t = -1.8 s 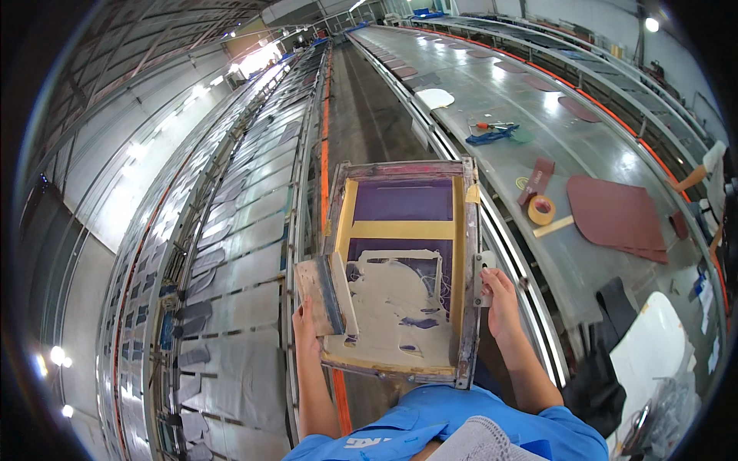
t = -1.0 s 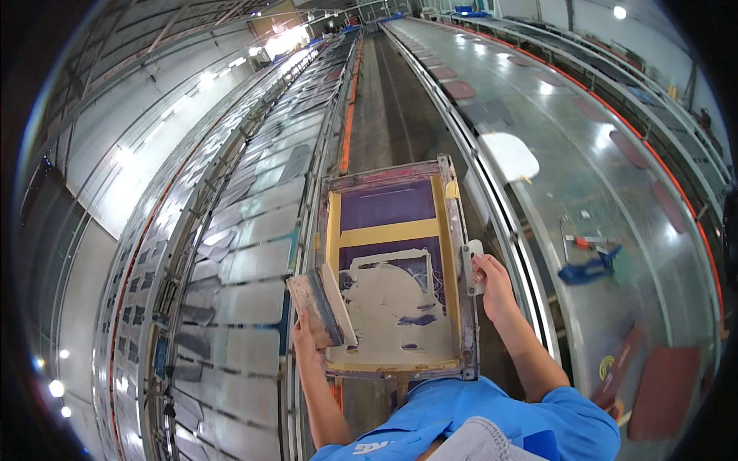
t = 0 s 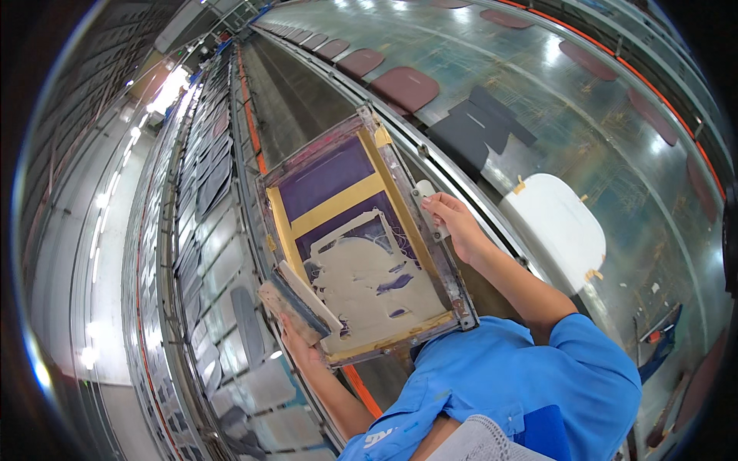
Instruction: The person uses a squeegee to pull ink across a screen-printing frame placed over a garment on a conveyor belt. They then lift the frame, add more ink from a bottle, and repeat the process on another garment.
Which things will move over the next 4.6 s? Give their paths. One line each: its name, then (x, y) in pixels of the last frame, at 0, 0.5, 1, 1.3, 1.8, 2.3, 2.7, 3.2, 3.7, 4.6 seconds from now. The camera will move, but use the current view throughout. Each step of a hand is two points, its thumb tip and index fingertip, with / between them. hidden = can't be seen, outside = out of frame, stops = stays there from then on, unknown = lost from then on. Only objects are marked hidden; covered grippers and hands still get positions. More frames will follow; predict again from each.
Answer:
metal screen-printing frame with purple mesh: (357, 236) (412, 113) (493, 115) (495, 120) stops
wooden squeegee: (296, 307) (341, 121) (446, 96) (447, 105) (444, 104) (494, 140) (461, 133) (480, 131) (449, 142) (506, 113)
left hand: (278, 312)/(287, 306) (327, 120)/(338, 124) (435, 87)/(443, 100) (439, 94)/(445, 108) (438, 111)/(437, 103) (487, 148)/(484, 139) (454, 139)/(452, 132) (462, 138)/(469, 129) (433, 135)/(445, 132) (492, 108)/(499, 105)
right hand: (424, 199)/(424, 203) (480, 113)/(489, 110) (556, 146)/(558, 147) (553, 151)/(554, 153) (547, 149)/(550, 151) (546, 149)/(549, 150) (544, 150)/(548, 150) (547, 152)/(550, 152) (551, 150)/(552, 151) (516, 124)/(524, 119)

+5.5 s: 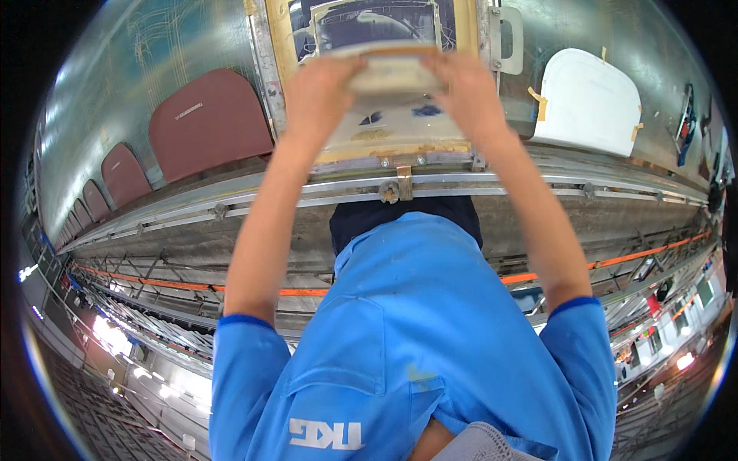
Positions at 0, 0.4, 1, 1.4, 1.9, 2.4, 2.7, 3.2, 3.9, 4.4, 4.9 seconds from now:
wooden squeegee: (390, 71) (390, 138) (389, 41) (387, 82) (388, 115) (389, 113) (393, 134) (405, 121) (383, 128) (387, 143) (379, 175)
left hand: (345, 86)/(365, 58) (349, 155)/(370, 127) (334, 56)/(352, 28) (327, 96)/(355, 63) (336, 129)/(361, 99) (346, 130)/(364, 101) (352, 153)/(365, 126) (360, 134)/(380, 103) (344, 139)/(363, 116) (348, 155)/(369, 132) (334, 191)/(352, 166)
right hand: (436, 88)/(423, 57) (446, 165)/(429, 126) (452, 65)/(431, 27) (457, 95)/(432, 55) (453, 135)/(430, 96) (456, 134)/(432, 96) (456, 157)/(437, 119) (458, 134)/(443, 103) (421, 135)/(414, 115) (426, 153)/(418, 130) (422, 189)/(411, 167)

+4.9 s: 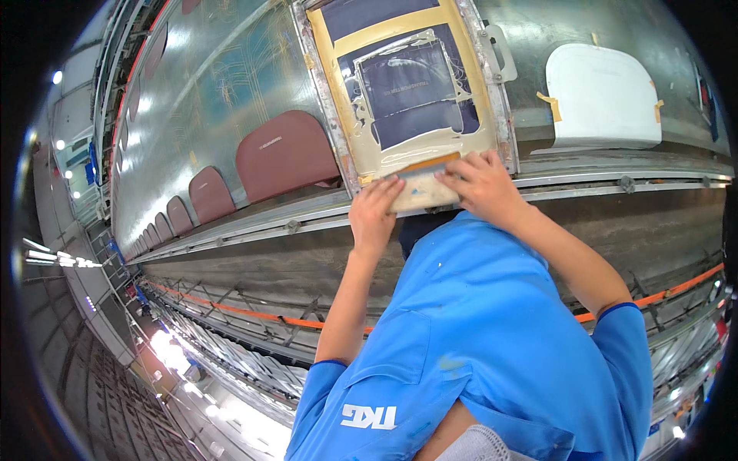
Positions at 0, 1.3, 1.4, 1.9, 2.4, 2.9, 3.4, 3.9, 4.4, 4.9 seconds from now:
metal screen-printing frame with purple mesh: (404, 75) (404, 75) (404, 75) (404, 75) (404, 75) (404, 75) (400, 71) (398, 69) (296, 111) (288, 113)
wooden squeegee: (421, 187) (417, 115) (374, 126) (438, 123) (453, 143) (414, 138) (423, 128) (429, 159) (307, 177) (310, 158)
left hand: (387, 206)/(399, 181) (427, 139)/(421, 137) (389, 148)/(384, 146) (417, 147)/(423, 127) (417, 136)/(440, 127) (395, 165)/(397, 140) (399, 153)/(411, 127) (400, 181)/(412, 154) (293, 195)/(296, 174) (298, 169)/(306, 153)
right hand: (458, 196)/(442, 174) (540, 101)/(534, 88) (544, 114)/(539, 101) (549, 108)/(544, 94) (544, 128)/(541, 115) (557, 128)/(554, 116) (479, 24)/(480, 16) (489, 8)/(487, 4) (360, 53)/(362, 49) (355, 59)/(355, 55)

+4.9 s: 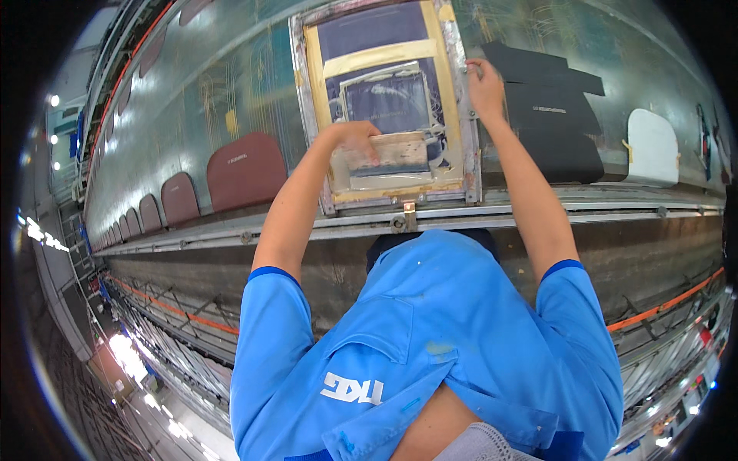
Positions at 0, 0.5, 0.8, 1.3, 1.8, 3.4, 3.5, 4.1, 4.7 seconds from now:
metal screen-printing frame with purple mesh: (381, 97) (394, 95) (395, 98) (398, 97) (405, 92) (417, 99) (414, 98) (253, 130) (249, 141)
wooden squeegee: (387, 154) (399, 126) (407, 176) (396, 138) (411, 116) (440, 164) (438, 165) (270, 185) (262, 190)
left hand: (374, 162)/(379, 148) (377, 148)/(389, 122) (385, 197)/(399, 167) (376, 151)/(387, 129) (386, 131)/(402, 112) (414, 179)/(430, 154) (411, 182)/(426, 155) (258, 209)/(261, 184) (250, 204)/(255, 184)
right hand: (472, 66)/(469, 63) (472, 67)/(470, 64) (480, 62)/(477, 59) (481, 66)/(478, 65) (486, 68)/(484, 66) (508, 57)/(505, 55) (504, 55)/(501, 53) (309, 95)/(311, 91) (313, 98)/(316, 95)

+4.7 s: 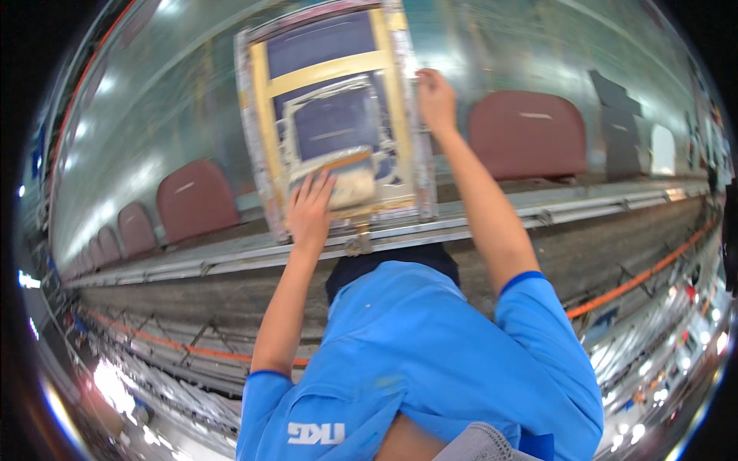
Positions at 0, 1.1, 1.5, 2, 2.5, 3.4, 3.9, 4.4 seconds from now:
metal screen-printing frame with purple mesh: (332, 115) (342, 112) (323, 113) (220, 144) (235, 142) (241, 136) (231, 137) (146, 188)
wooden squeegee: (340, 182) (356, 137) (352, 183) (245, 201) (236, 196) (238, 127) (253, 201) (164, 226)
left hand: (318, 203)/(332, 175) (333, 151)/(345, 130) (330, 202)/(338, 175) (234, 223)/(235, 197) (226, 210)/(231, 190) (220, 144)/(231, 126) (241, 219)/(243, 194) (162, 241)/(160, 224)
right hand: (422, 76)/(419, 73) (434, 75)/(432, 75) (422, 58)/(421, 56) (293, 90)/(295, 88) (302, 88)/(307, 84) (311, 86)/(316, 84) (309, 68)/(312, 66) (175, 145)/(181, 141)

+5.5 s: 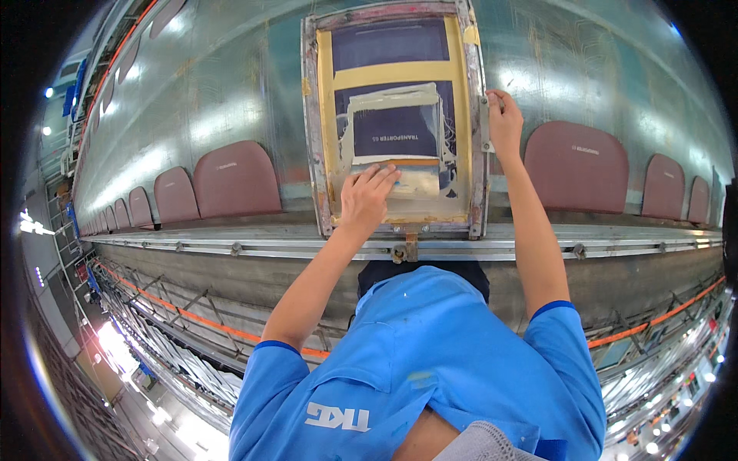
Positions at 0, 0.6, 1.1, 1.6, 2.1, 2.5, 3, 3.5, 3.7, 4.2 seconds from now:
metal screen-printing frame with purple mesh: (394, 118) (402, 118) (265, 140) (249, 144) (251, 139) (255, 139) (249, 142) (184, 165) (179, 166) (194, 159)
wooden squeegee: (405, 179) (415, 178) (281, 192) (251, 214) (247, 136) (247, 157) (259, 193) (197, 201) (192, 209) (188, 165)
left hand: (377, 185)/(397, 167) (389, 188)/(406, 169) (270, 210)/(274, 189) (241, 226)/(245, 209) (231, 151)/(240, 137) (233, 164)/(242, 150) (248, 203)/(253, 187) (193, 215)/(193, 199) (188, 220)/(187, 207) (179, 175)/(185, 166)
right hand: (492, 95)/(490, 93) (499, 90)/(497, 88) (343, 93)/(347, 90) (304, 105)/(310, 103) (311, 104)/(316, 102) (312, 102)/(318, 100) (317, 92)/(324, 90) (216, 129)/(222, 125) (211, 133)/(217, 129) (220, 130)/(226, 126)

